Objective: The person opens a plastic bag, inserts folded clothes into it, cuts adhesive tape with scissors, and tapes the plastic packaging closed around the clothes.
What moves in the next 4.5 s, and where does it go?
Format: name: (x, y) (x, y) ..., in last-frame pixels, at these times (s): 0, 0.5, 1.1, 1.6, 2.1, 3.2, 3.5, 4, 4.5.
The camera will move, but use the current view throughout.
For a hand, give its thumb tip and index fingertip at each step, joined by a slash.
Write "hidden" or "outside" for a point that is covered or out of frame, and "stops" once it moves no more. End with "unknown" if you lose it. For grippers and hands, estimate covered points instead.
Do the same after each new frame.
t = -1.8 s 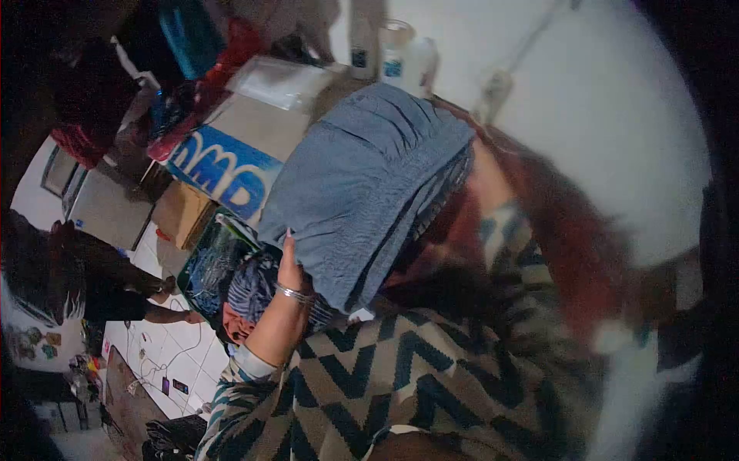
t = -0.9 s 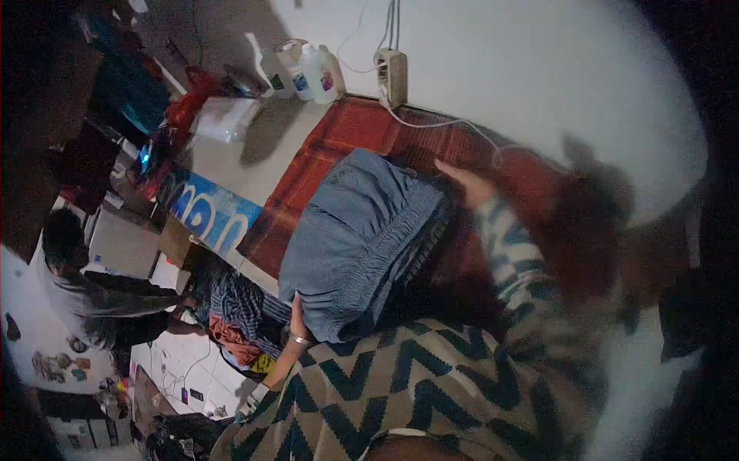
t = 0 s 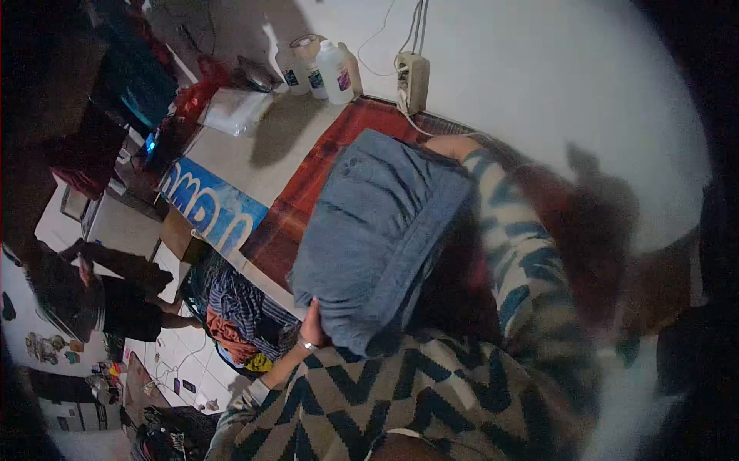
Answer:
stack of folded clothes with blue shorts on top: (381, 236) (360, 254) (335, 221) stops
left hand: (309, 301)/(323, 294) (302, 278)/(282, 244) (254, 194)/(259, 180) (255, 131)/(249, 123) (237, 117)/(234, 115) (228, 117)/(230, 114) (225, 116)/(228, 113) (225, 116)/(227, 113) (233, 121)/(223, 118)
right hand: (418, 161)/(419, 165) (350, 202)/(357, 168) (342, 231)/(351, 204) (236, 149)/(247, 146) (243, 120)/(244, 117) (242, 126)/(241, 119) (247, 122)/(241, 113) stops

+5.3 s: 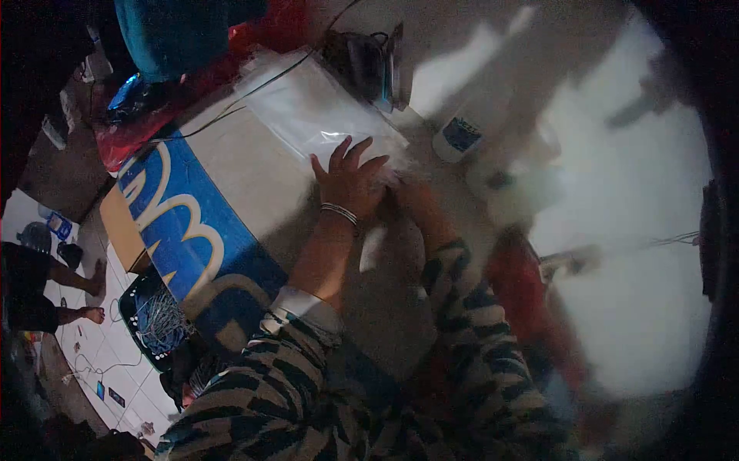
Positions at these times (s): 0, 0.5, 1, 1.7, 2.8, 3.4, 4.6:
clear plastic bag: (323, 115) (332, 129) (368, 177) (564, 389) hidden hidden hidden
left hand: (383, 191)/(382, 157) (357, 173)/(355, 160) (362, 172)/(353, 162) (358, 114)/(347, 103) unknown
right hand: (387, 182)/(385, 180) (379, 219)/(382, 212) (451, 332)/(446, 304) unknown

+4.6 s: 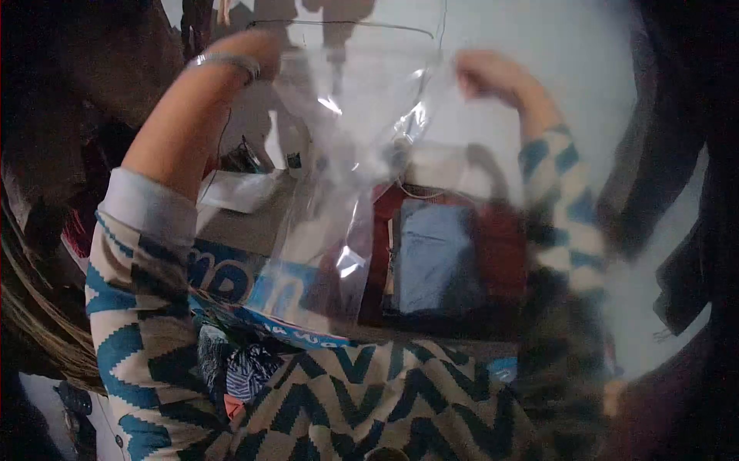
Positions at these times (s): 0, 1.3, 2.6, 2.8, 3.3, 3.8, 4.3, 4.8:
clear plastic bag: (346, 167) (351, 203) (379, 288) (394, 289) (376, 298) (379, 301) (429, 284) (442, 275)
white spray bottle with green trigger: hidden hidden (559, 299) (556, 280) (455, 293) (396, 321) (461, 302) (509, 297)
left hand: (270, 70)/(256, 70) (245, 128)/(263, 113) (377, 254)/(395, 222) (409, 252)/(422, 219) (429, 264)/(420, 225) (514, 291)/(517, 260) (430, 266)/(419, 237) (406, 247)/(408, 257)
right hand: (450, 74)/(452, 84) (416, 107)/(421, 114) (577, 281)/(588, 277) (560, 270)/(569, 261) (462, 272)/(467, 244) (414, 291)/(413, 263) (442, 277)/(429, 261) (486, 282)/(479, 273)

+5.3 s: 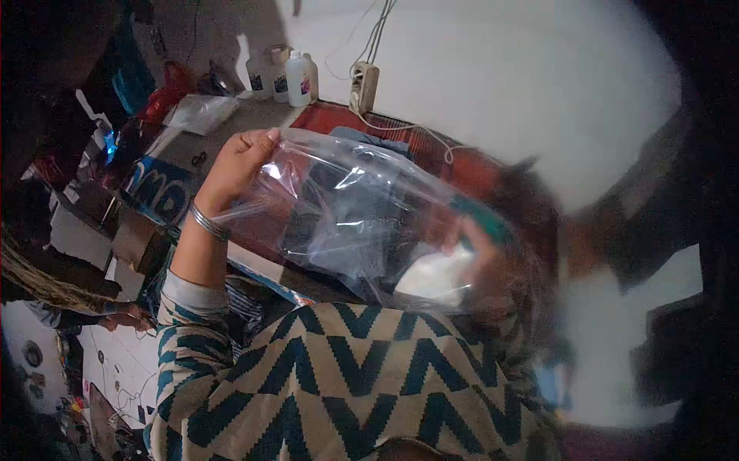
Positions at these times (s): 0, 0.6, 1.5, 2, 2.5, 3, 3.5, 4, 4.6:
clear plastic bag: (369, 219) (354, 230) (365, 238) (366, 216) (361, 215) (345, 214) (339, 180) (294, 191) (357, 59)
white spray bottle with green trigger: (445, 265) (551, 304) (556, 296) stops
dark clothes iron: (520, 184) (520, 184) (520, 184) (540, 179) (552, 183) (545, 193) stops
left hand: (276, 133)/(278, 157) (250, 161)/(241, 166) (250, 182)/(244, 162) (344, 247)/(337, 216) (333, 240)/(335, 219) (324, 222)/(324, 219) (339, 183)/(330, 145) (275, 150)/(286, 153) (292, 21)/(299, 16)
right hand: (462, 230)/(450, 235) (576, 275)/(578, 267) (518, 226)/(528, 225) (531, 197)/(546, 199) (558, 194)/(568, 204) (420, 240)/(426, 210) (419, 154)/(416, 143) (300, 180)/(311, 170) (440, 14)/(449, 5)

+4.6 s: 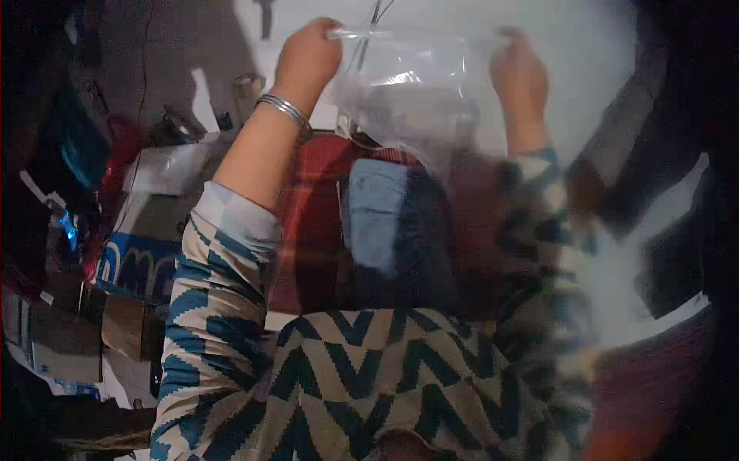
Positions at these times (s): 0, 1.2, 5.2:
clear plastic bag: (410, 92) (395, 160) (387, 154)
left hand: (333, 45)/(333, 39) (346, 190)/(344, 186) (343, 183)/(338, 178)
right hand: (500, 56)/(502, 46) (424, 185)/(425, 187) (435, 191)/(434, 188)

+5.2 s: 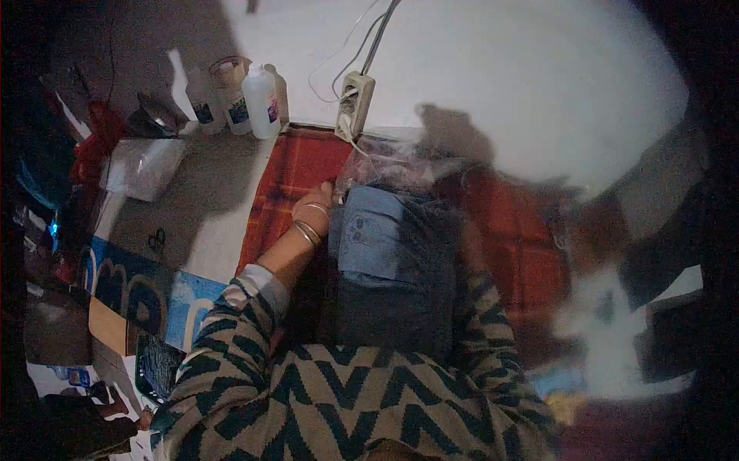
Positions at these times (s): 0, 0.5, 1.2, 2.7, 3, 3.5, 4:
clear plastic bag: (393, 171) (401, 169) (393, 172) (399, 183) stops
left hand: (334, 205)/(329, 197) (337, 182)/(333, 178) (332, 192)/(329, 194) (364, 226)/(353, 220) (336, 247)/(330, 239) (338, 237)/(331, 221) (343, 236)/(339, 227)
right hand: (446, 223)/(446, 218) (458, 212)/(460, 215) (366, 239)/(364, 209) (453, 239)/(458, 230) (448, 247)/(451, 235) (444, 245)/(445, 239) (446, 241)/(447, 237)

